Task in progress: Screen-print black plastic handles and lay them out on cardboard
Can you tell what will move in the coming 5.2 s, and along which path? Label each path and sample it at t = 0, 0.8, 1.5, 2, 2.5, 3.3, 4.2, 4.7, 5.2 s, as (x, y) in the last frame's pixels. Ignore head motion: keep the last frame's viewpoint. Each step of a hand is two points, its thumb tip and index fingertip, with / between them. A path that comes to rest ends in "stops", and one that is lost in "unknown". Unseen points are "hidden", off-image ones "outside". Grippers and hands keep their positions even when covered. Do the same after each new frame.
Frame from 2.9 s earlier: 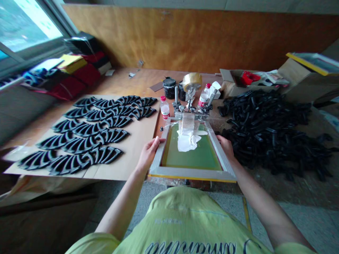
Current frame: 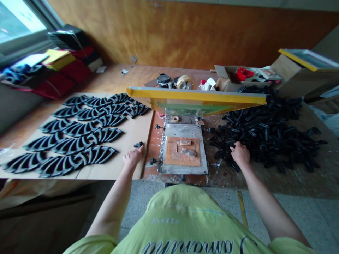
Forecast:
screen-printing frame with green mesh: (191, 104) (186, 141) (182, 146) (185, 135) (190, 114) (193, 104) stops
ink-covered squeegee: hidden (181, 116) (184, 151) (181, 141) (185, 100) stops
black plastic handle: (233, 146) hidden hidden hidden (185, 148) (177, 147) (177, 149) (176, 154) hidden
left hand: (143, 147)/(139, 154) (144, 130)/(156, 135) (162, 153)/(161, 150) unknown
right hand: (232, 147)/(233, 145) (199, 143)/(194, 141) (189, 151)/(185, 152) (182, 145)/(178, 141) (198, 135)/(200, 136) (184, 154)/(186, 156) (199, 145)/(198, 146) (204, 114)/(201, 113) (206, 106)/(205, 108)

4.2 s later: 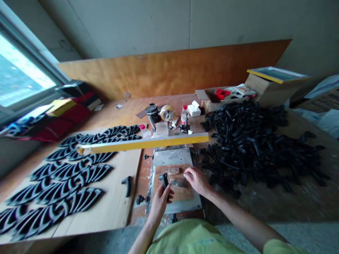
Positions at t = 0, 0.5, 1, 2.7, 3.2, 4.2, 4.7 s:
white wiping cloth: hidden (190, 134) (191, 131) (159, 197) (177, 186) (177, 177) (196, 150)
black plastic handle: (165, 181) (166, 186) hidden (163, 206) (163, 201) (176, 200) (180, 197)
left hand: (171, 184)/(171, 188) (173, 188)/(171, 195) unknown
right hand: (186, 173)/(185, 175) (192, 135)/(189, 135) (192, 128)/(192, 130) (167, 202)/(156, 199) (178, 183)/(178, 183) (173, 181)/(176, 175) (193, 148)/(195, 146)

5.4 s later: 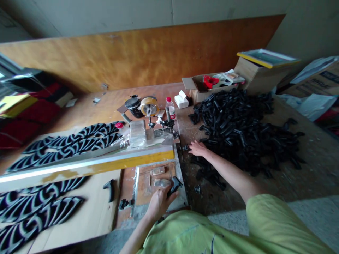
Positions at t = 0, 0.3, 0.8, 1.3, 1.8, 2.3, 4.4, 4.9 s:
screen-printing frame with green mesh: (117, 159) (117, 159) (117, 159) (117, 159) (117, 159) (130, 196) (96, 165) (96, 165)
black plastic handle: (174, 186) (179, 170) (200, 166) hidden hidden hidden hidden hidden
black plastic handle: hidden hidden (229, 150) (190, 159) (146, 184) hidden (142, 184) (109, 201)
left hand: (176, 191)/(173, 194) (183, 174)/(180, 179) (190, 168)/(188, 163) (145, 189)/(148, 187) (112, 183)/(119, 179) (89, 190)/(112, 183) (133, 193)/(144, 188) unknown
right hand: (190, 152)/(189, 149) (192, 167)/(191, 163) (226, 150)/(226, 148) (195, 158)/(193, 153) (158, 180)/(153, 177) (181, 154)/(179, 150) (157, 178)/(161, 178) (203, 170)/(200, 163)

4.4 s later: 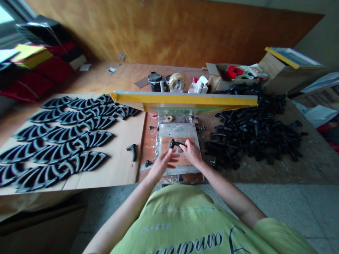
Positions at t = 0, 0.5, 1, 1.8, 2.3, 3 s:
screen-printing frame with green mesh: (181, 104) (181, 104) (181, 104) (178, 146) stops
ink-covered squeegee: hidden hidden hidden (177, 130) (183, 148) (178, 120)
black plastic handle: (177, 144) (155, 149) (124, 156) stops
black plastic handle: hidden (212, 145) (179, 149) hidden hidden hidden
right hand: (180, 147)/(183, 148) (216, 149)/(214, 144) (188, 149)/(179, 146) (181, 132)/(180, 123) (184, 152)/(181, 154) (195, 116)/(197, 107)

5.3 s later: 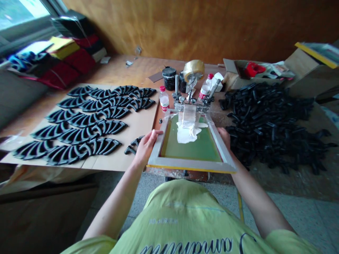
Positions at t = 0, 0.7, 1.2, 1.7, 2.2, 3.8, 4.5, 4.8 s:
screen-printing frame with green mesh: (191, 140) (186, 141) (186, 141) (199, 114) (192, 96) (188, 143) (186, 141) (186, 141)
ink-covered squeegee: (189, 116) (189, 148) (184, 135) (191, 98) (191, 98) (191, 98) (190, 147) (188, 149)
black plastic handle: hidden hidden hidden (189, 142) (172, 149) (127, 154) stops
left hand: (156, 131)/(162, 133) (165, 146)/(164, 142) (165, 145)/(164, 142) (148, 104)/(163, 106) (177, 149)/(180, 154) (158, 135)/(161, 134) (165, 146)/(164, 143) (165, 146)/(163, 143)
right hand: (210, 131)/(206, 132) (191, 150)/(188, 151) (185, 141)/(182, 136) (200, 136)/(203, 137) (178, 153)/(179, 153) (216, 126)/(214, 125) (192, 148)/(189, 150) (190, 150)/(185, 149)

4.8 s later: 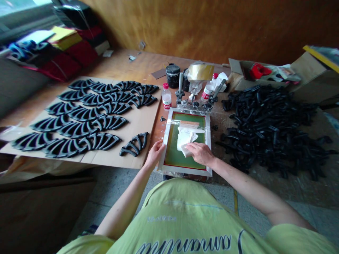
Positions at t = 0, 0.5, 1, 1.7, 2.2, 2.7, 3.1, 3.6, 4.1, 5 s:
screen-printing frame with green mesh: (187, 140) (195, 138) (209, 94) (209, 94) (209, 94) (209, 94) (209, 94) (209, 94) (209, 94) (208, 106)
ink-covered squeegee: (189, 149) (197, 92) stops
black plastic handle: (145, 138) (145, 138) (145, 138) (145, 138) (145, 138) (146, 137) (145, 136) (148, 115) (150, 109) hidden
black plastic handle: (139, 140) (139, 140) (139, 140) (139, 140) (139, 140) (140, 139) (140, 138) (144, 117) (146, 110) hidden
black plastic handle: (133, 145) (133, 145) (133, 145) (133, 145) (133, 145) (134, 141) (133, 140) (136, 115) (139, 108) hidden
black plastic handle: (127, 150) (127, 150) (127, 150) (127, 150) (127, 150) (128, 147) (127, 144) (130, 118) (135, 110) hidden
black plastic handle: hidden hidden (189, 141) (123, 161) (123, 155) (122, 155) (121, 153) (125, 124) (130, 115) hidden
black plastic handle: hidden hidden hidden (221, 143) (222, 143) (225, 138) (217, 138) (217, 140) (212, 142) (190, 141)
left hand: (166, 145)/(164, 141) (159, 126)/(164, 128) (179, 131)/(180, 133) (128, 157)/(136, 159) (130, 153)/(129, 158) (148, 143)/(138, 144) (147, 144)/(139, 144) (150, 124)/(145, 122) (149, 117)/(144, 114) (150, 95)/(167, 105)
right hand: (191, 149)/(185, 149) (216, 112)/(218, 108) (193, 141)/(194, 143) (223, 146)/(221, 142) (223, 144)/(222, 142) (224, 138)/(224, 133) (217, 138)/(218, 134) (217, 141)/(221, 138) (213, 142)/(216, 141) (183, 158)/(180, 149)

